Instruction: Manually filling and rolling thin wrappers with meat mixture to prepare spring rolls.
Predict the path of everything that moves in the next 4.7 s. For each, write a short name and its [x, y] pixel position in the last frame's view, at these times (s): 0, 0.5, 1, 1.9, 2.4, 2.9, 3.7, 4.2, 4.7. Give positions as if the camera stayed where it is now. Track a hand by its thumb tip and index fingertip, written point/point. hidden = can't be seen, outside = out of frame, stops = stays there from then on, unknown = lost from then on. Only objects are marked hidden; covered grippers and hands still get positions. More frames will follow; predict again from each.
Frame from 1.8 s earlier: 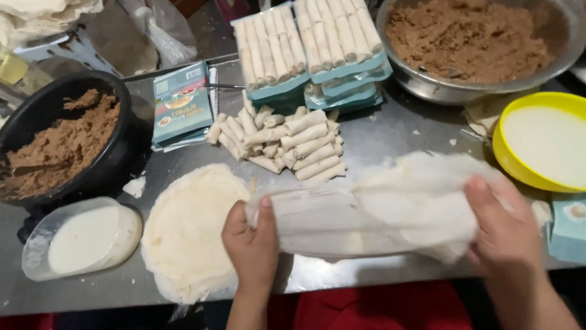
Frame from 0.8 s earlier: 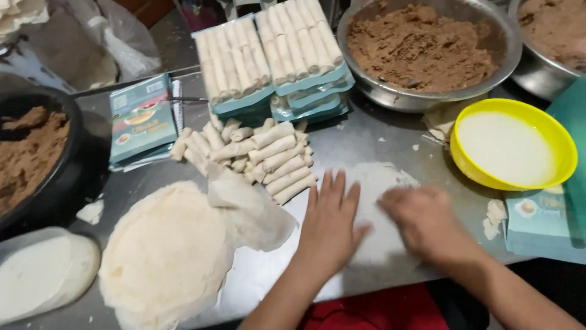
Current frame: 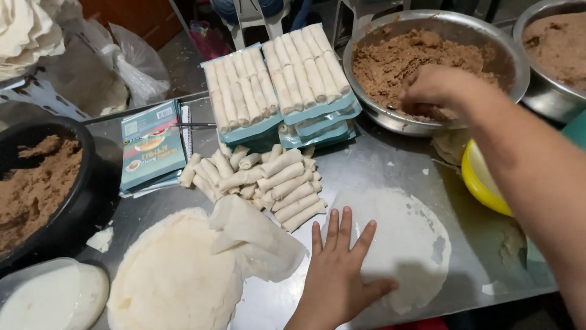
thin wrapper (spring roll): [394, 246] [394, 246] [394, 246] [394, 246] [394, 246] [381, 225] [385, 222] [375, 230] [377, 265]
metal fork: [403, 103] [392, 103] [437, 101] [427, 258] [444, 99] [481, 112] stops
left hand: [397, 286]/[373, 221] [398, 282]/[373, 220] [398, 282]/[371, 220] [386, 294]/[326, 224] [372, 307]/[379, 264] [360, 235]/[357, 233] [380, 277]/[385, 240] [377, 273]/[393, 245] [388, 322]/[397, 295]
right hand: [404, 108]/[406, 109] [391, 100]/[391, 101] [461, 96]/[447, 100] [469, 263]/[441, 249] [480, 128]/[456, 100] [408, 233]/[395, 225] [426, 247]/[417, 236] [501, 222]/[487, 188] [371, 240]/[352, 217]

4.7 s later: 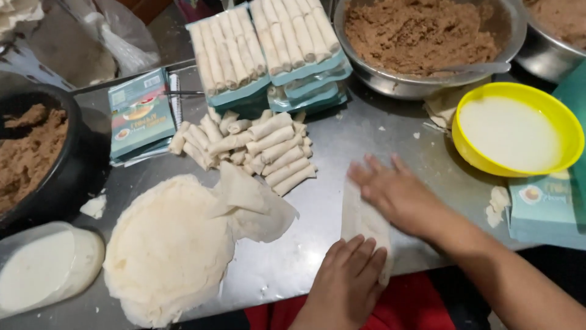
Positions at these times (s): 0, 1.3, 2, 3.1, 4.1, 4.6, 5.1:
thin wrapper (spring roll): [364, 223] [371, 202] [367, 187] [376, 202] [233, 134] stops
torn thin wrapper: [254, 204] [254, 204] [254, 204] [254, 204] [340, 230] [361, 207] [381, 243]
left hand: [376, 278]/[384, 252] [360, 224]/[360, 219] [348, 188]/[357, 173] [373, 208]/[376, 192] [309, 219]/[299, 214] [336, 226]/[327, 198] [361, 243]/[356, 224]
right hand: [361, 204]/[344, 183] [376, 224]/[374, 214] [393, 187]/[377, 163] [383, 217]/[385, 190] [342, 274]/[349, 213] [397, 200]/[400, 176] [386, 234]/[384, 231]

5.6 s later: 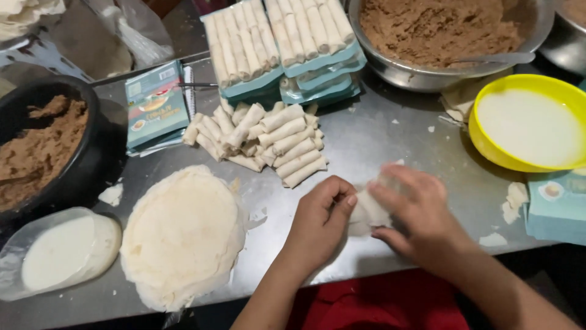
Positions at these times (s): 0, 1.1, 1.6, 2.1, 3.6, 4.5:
torn thin wrapper: [368, 209] [378, 216] [379, 219] [388, 212] [399, 222] [402, 225]
left hand: [352, 198]/[351, 202] [319, 211]/[317, 204] [392, 217]/[391, 213] [389, 214]/[394, 202] [369, 199]/[361, 186] [363, 196]/[356, 194]
right hand: [381, 233]/[378, 186] [443, 194]/[441, 199] [411, 219]/[405, 187] [404, 225]/[406, 196] [436, 196]/[431, 196] [442, 196]/[428, 197]

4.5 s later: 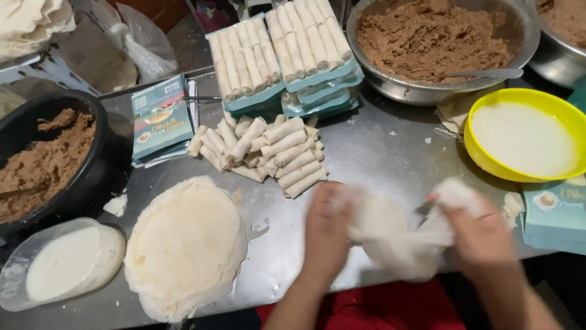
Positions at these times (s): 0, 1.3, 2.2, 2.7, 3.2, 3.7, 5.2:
torn thin wrapper: [398, 231] [399, 230] [387, 213] [356, 184] [382, 213] [383, 199] [388, 201]
left hand: [359, 203]/[353, 201] [368, 220]/[373, 220] [358, 221]/[362, 215] [314, 223]/[318, 214] [337, 184]/[347, 180] [330, 258]/[349, 238] [380, 210]/[374, 207]
right hand: [436, 202]/[423, 204] [403, 232]/[407, 200] [433, 215]/[419, 176] [359, 242]/[361, 211] [431, 203]/[415, 181] [425, 250]/[407, 241] [405, 205]/[400, 203]

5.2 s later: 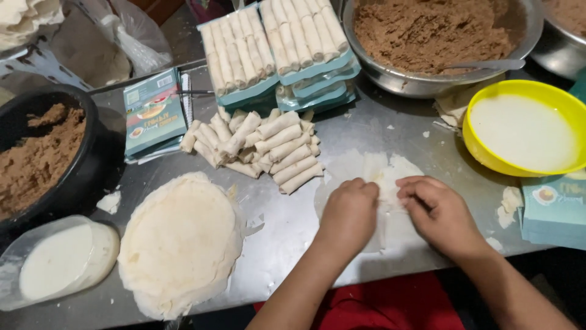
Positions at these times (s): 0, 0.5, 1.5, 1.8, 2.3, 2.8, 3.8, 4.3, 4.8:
torn thin wrapper: [385, 197] [376, 203] [378, 198] [385, 201] [372, 200] [382, 201] stops
metal fork: [485, 65] [485, 65] [485, 65] [485, 65] [485, 65] [474, 68] [416, 231] [486, 68] hidden
left hand: [377, 205]/[371, 203] [368, 261]/[367, 252] [357, 259]/[359, 244] [383, 218]/[378, 196] [327, 215]/[327, 197] [392, 274]/[380, 211] [383, 246]/[343, 185] stops
right hand: [402, 200]/[397, 198] [395, 253]/[393, 224] [427, 257]/[401, 247] [398, 202]/[391, 189] [409, 209]/[396, 201] [474, 84]/[477, 77] [453, 245]/[432, 232] [563, 172]/[549, 167] [553, 205]/[523, 201]

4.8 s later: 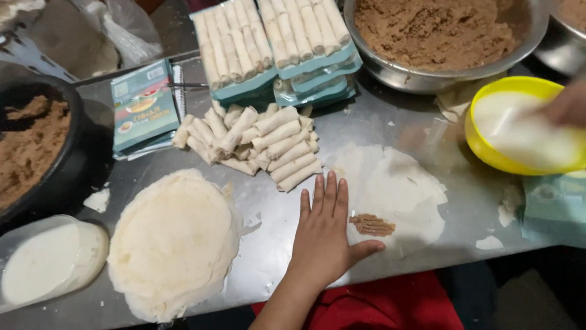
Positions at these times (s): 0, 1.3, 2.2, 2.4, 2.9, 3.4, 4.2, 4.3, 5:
torn thin wrapper: [386, 197] [374, 196] [390, 178] [389, 182] [374, 181] [380, 214] [373, 218] [378, 211] [376, 210]
left hand: [385, 245]/[342, 179] [355, 249]/[354, 248] [344, 205]/[351, 208] [367, 234]/[381, 207] [371, 240]/[386, 214] [390, 268]/[397, 249] [395, 282]/[394, 246] [394, 276]/[393, 244] [346, 239]/[364, 226]
right hand: [558, 203]/[527, 198] [422, 219]/[409, 196] [388, 209]/[371, 195] [428, 224]/[419, 193] [426, 221]/[419, 167] [404, 228]/[394, 197] [377, 222]/[373, 188] [390, 194]/[394, 165] [395, 232]/[382, 223]

